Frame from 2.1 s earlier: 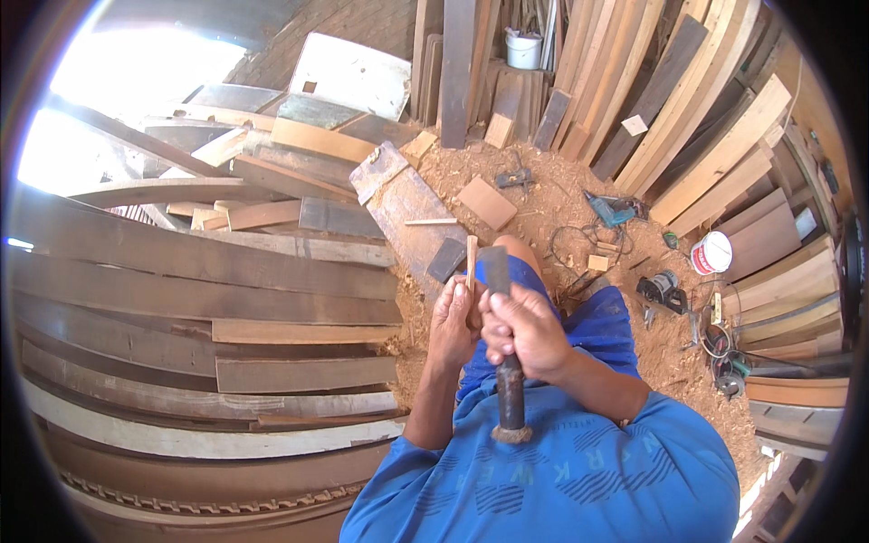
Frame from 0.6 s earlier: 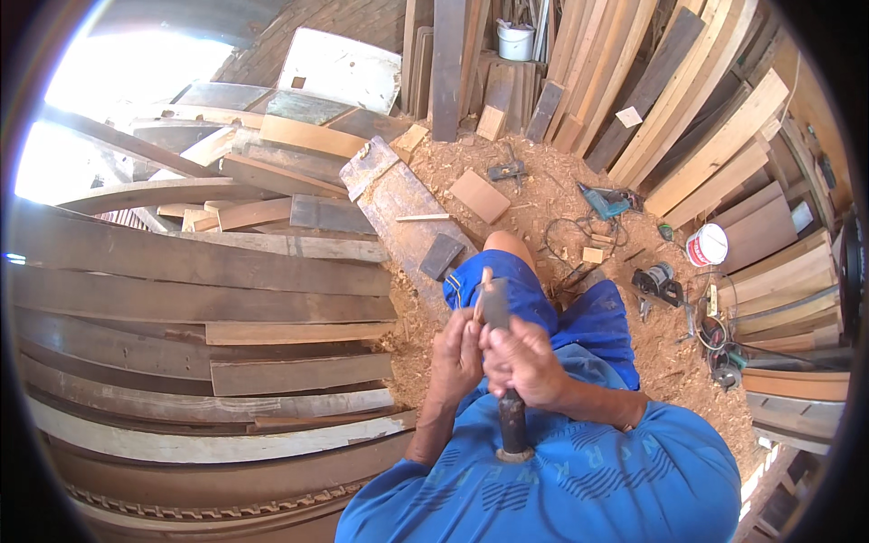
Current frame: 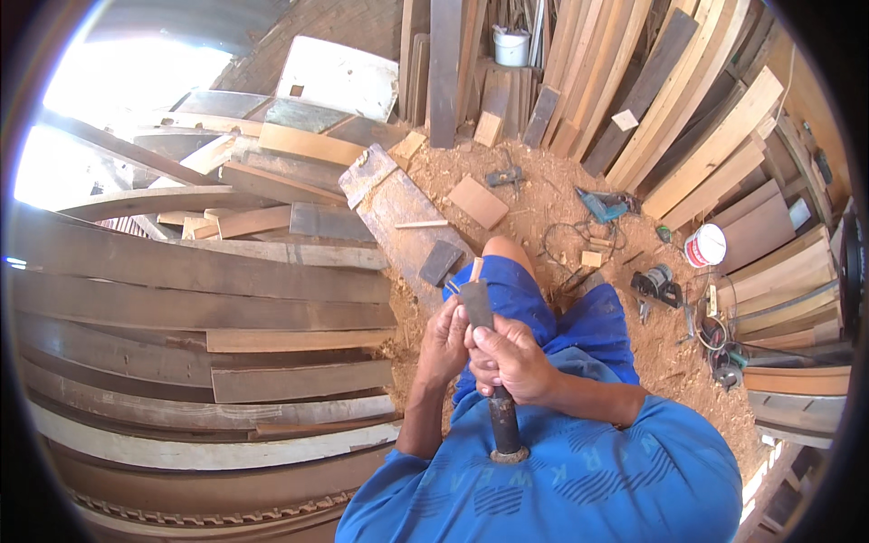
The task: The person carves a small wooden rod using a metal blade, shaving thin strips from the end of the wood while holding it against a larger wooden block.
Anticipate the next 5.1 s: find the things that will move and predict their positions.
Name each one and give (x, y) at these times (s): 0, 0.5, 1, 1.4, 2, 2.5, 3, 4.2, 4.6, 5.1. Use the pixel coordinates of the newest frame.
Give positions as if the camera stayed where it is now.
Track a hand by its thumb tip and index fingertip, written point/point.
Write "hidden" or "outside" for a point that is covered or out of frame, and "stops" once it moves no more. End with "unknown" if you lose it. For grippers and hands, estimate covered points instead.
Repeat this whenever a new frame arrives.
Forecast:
metal chisel with dark handle: (493, 372) (543, 316) (516, 319) (497, 369) (512, 343) (520, 359) (485, 366) (491, 376) (505, 375) (527, 333)
small thin wooden rod: (472, 281) (492, 327) (481, 280) (482, 268) (465, 274) (492, 330) (459, 262) (467, 281) (473, 314) (463, 289)
left hand: (458, 304)/(475, 310) (488, 343)/(497, 353) (469, 291)/(492, 303) (467, 285)/(480, 295) (456, 294)/(472, 298) (488, 339)/(494, 348) (438, 279)/(462, 284) (452, 301)/(462, 300) (471, 337)/(480, 334) (469, 307)/(479, 306)
right hand: (478, 331)/(472, 345) (515, 296)/(511, 292) (520, 268)/(504, 266) (484, 327)/(476, 337) (508, 289)/(493, 295) (520, 314)/(510, 330) (471, 318)/(462, 330) (474, 331)/(469, 346) (493, 328)/(488, 346) (524, 284)/(509, 278)

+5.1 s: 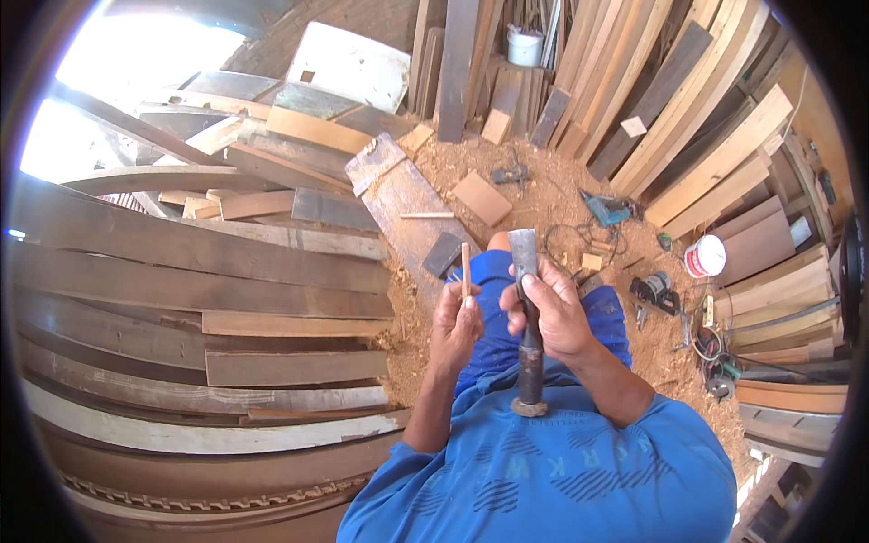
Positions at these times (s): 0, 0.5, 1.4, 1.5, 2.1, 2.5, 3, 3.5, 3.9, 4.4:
metal chisel with dark handle: (530, 323) (489, 365) (556, 345) (569, 340) (528, 301) (485, 362) (530, 342) (520, 351) (531, 300) (491, 353)
small thin wooden rod: (466, 277) (470, 267) (487, 351) (482, 358) (487, 293) (462, 261) (473, 320) (489, 330) (489, 301) (465, 257)
left hand: (470, 296)/(480, 295) (459, 289)/(472, 289) (474, 355)/(475, 356) (471, 358)/(472, 359) (472, 303)/(492, 314) (449, 276)/(466, 284) (465, 329)/(476, 338) (474, 329)/(479, 328) (482, 315)/(491, 312) (451, 275)/(473, 283)
right hand: (529, 274)/(514, 267) (476, 320)/(467, 333) (555, 302)/(543, 318) (573, 295)/(561, 312) (512, 264)/(503, 269) (470, 313)/(461, 323) (527, 294)/(517, 306) (513, 305)/(502, 320) (502, 273)/(500, 266) (485, 297)/(472, 304)

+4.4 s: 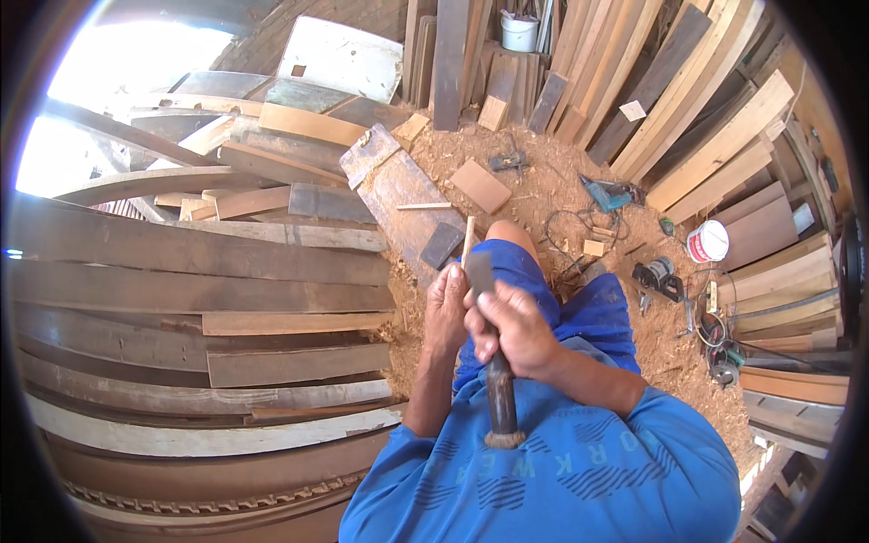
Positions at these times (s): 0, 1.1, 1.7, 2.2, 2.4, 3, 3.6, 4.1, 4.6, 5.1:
metal chisel with dark handle: (494, 349) (491, 359) (507, 354) (496, 363) (499, 363) (496, 350) (507, 361) (511, 343) (555, 340) (550, 276)
small thin wooden rod: (467, 250) (464, 249) (470, 282) (473, 259) (472, 265) (473, 244) (479, 285) (472, 279) (505, 342) (506, 289)
left hand: (452, 268)/(476, 276) (452, 268)/(469, 274) (460, 298)/(478, 304) (460, 284)/(473, 285) (466, 295)/(478, 292) (458, 271)/(478, 267) (473, 309)/(478, 297) (474, 299)/(482, 295) (490, 346)/(496, 341) (489, 302)/(505, 303)
right hand: (488, 291)/(474, 298) (474, 306)/(466, 320) (501, 307)/(487, 317) (483, 324)/(474, 338) (492, 323)/(482, 336) (484, 302)/(477, 319) (498, 319)/(488, 334) (504, 292)/(495, 306) (562, 302)/(550, 321) (523, 256)/(521, 258)

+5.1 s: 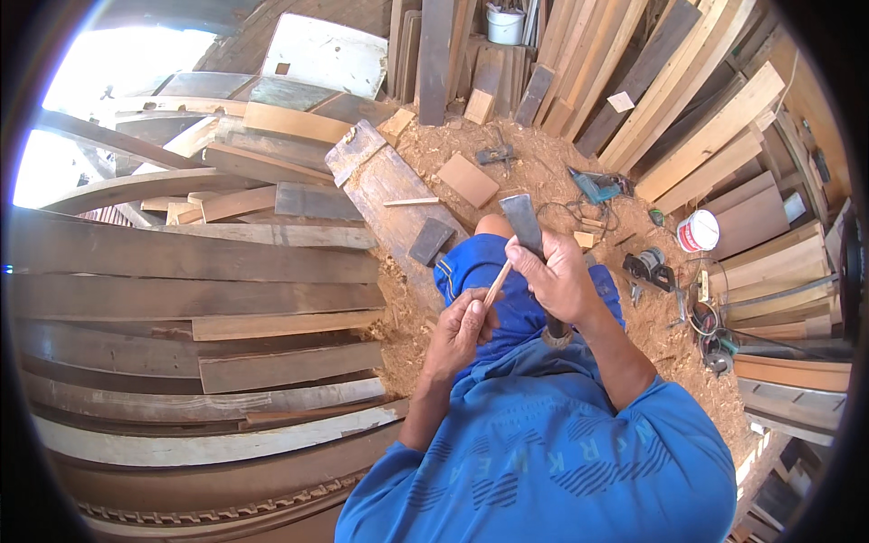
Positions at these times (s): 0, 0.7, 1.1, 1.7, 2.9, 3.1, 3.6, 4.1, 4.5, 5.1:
metal chisel with dark handle: (540, 271) (486, 352) (538, 337) (499, 358) (535, 343) (501, 345) (544, 346) (532, 300) (496, 352) (509, 359)
small thin wooden rod: (496, 285) (470, 238) (474, 312) (475, 260) (464, 308) (461, 257) (490, 331) (495, 301) (474, 253) (481, 289)
left hand: (478, 299)/(495, 299) (453, 261)/(472, 272) (459, 327)/(472, 341) (459, 291)/(475, 306) (456, 326)/(472, 340) (449, 286)/(467, 294) (473, 342)/(480, 353) (481, 312)/(503, 322) (462, 284)/(478, 281) (471, 305)/(487, 309)
right hand: (512, 252)/(510, 254) (472, 300)/(461, 310) (539, 285)/(524, 296) (487, 312)/(479, 325) (533, 294)/(524, 312) (491, 292)/(483, 307) (547, 299)/(533, 316) (512, 262)/(499, 269) (486, 294)/(474, 303) (502, 313)/(487, 323)

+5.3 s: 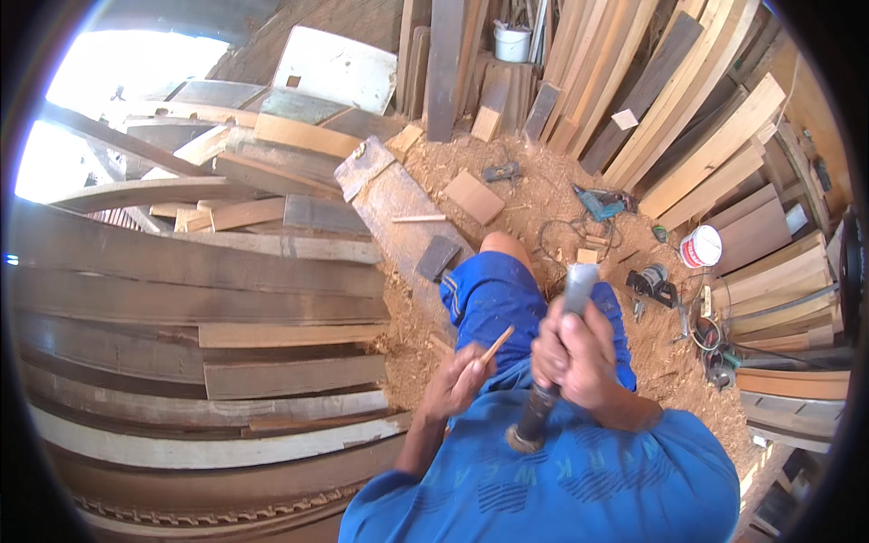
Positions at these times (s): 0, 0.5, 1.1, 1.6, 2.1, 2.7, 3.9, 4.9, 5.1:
metal chisel with dark handle: (557, 358) (498, 367) (503, 370) (546, 326) (544, 308) (540, 355) (535, 304) (528, 357) (513, 350)
small thin wooden rod: (493, 349) (481, 289) (481, 288) (493, 322) (497, 297) (484, 327) (492, 290) (479, 307) (467, 268)
left hand: (474, 351)/(485, 359) (467, 307)/(481, 299) (472, 311)/(482, 295) (490, 341)/(492, 331) (494, 317)/(506, 317) (486, 338)/(493, 334) (479, 304)/(498, 317) (469, 321)/(489, 333) (453, 285)/(478, 294)
right hand: (558, 314)/(543, 331) (489, 322)/(481, 334) (491, 325)/(481, 336) (531, 292)/(524, 298) (546, 262)/(528, 256) (541, 305)/(526, 315) (519, 266)/(509, 265) (530, 306)/(517, 315) (506, 299)/(494, 307)

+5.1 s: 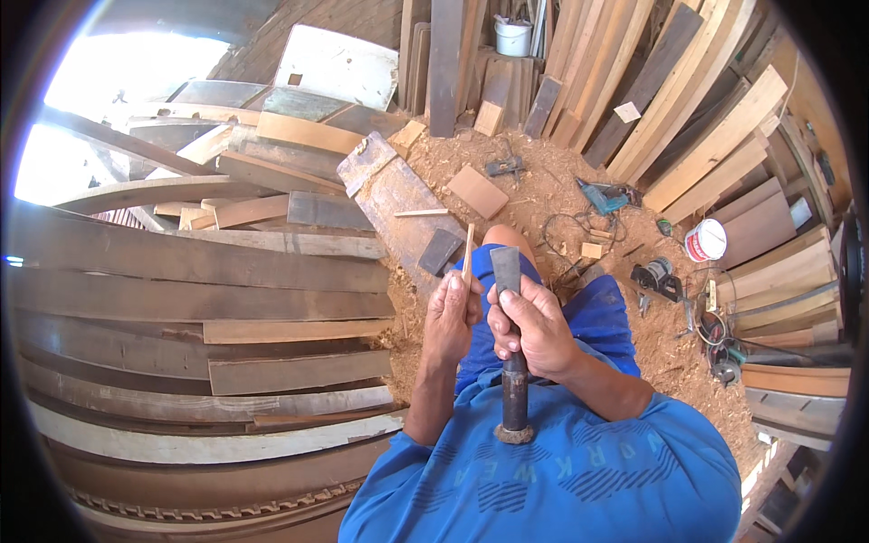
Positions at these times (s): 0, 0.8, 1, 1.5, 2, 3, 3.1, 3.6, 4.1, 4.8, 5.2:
metal chisel with dark handle: (513, 343) (515, 356) (500, 361) (541, 358) (498, 366) (507, 359) (519, 361) (545, 301) (536, 302) (513, 356) (545, 354)
small thin wooden rod: (467, 262) (472, 289) (475, 259) (509, 338) (476, 261) (484, 275) (491, 300) (494, 304) (491, 290) (474, 294) (486, 336)
left hand: (453, 279)/(478, 288) (464, 306)/(482, 311) (461, 285)/(477, 281) (489, 342)/(496, 340) (461, 279)/(476, 279) (468, 302)/(483, 301) (480, 315)/(492, 315) (485, 320)/(490, 314) (485, 304)/(497, 304) (473, 312)/(482, 309) (484, 345)/(490, 341)
right hand: (506, 292)/(494, 300) (508, 306)/(498, 316) (486, 312)/(476, 322) (540, 307)/(529, 319) (479, 316)/(471, 328) (497, 311)/(486, 322) (511, 318)/(499, 329) (511, 282)/(514, 280) (545, 247)/(526, 245) (503, 304)/(492, 315) (553, 302)/(537, 317)

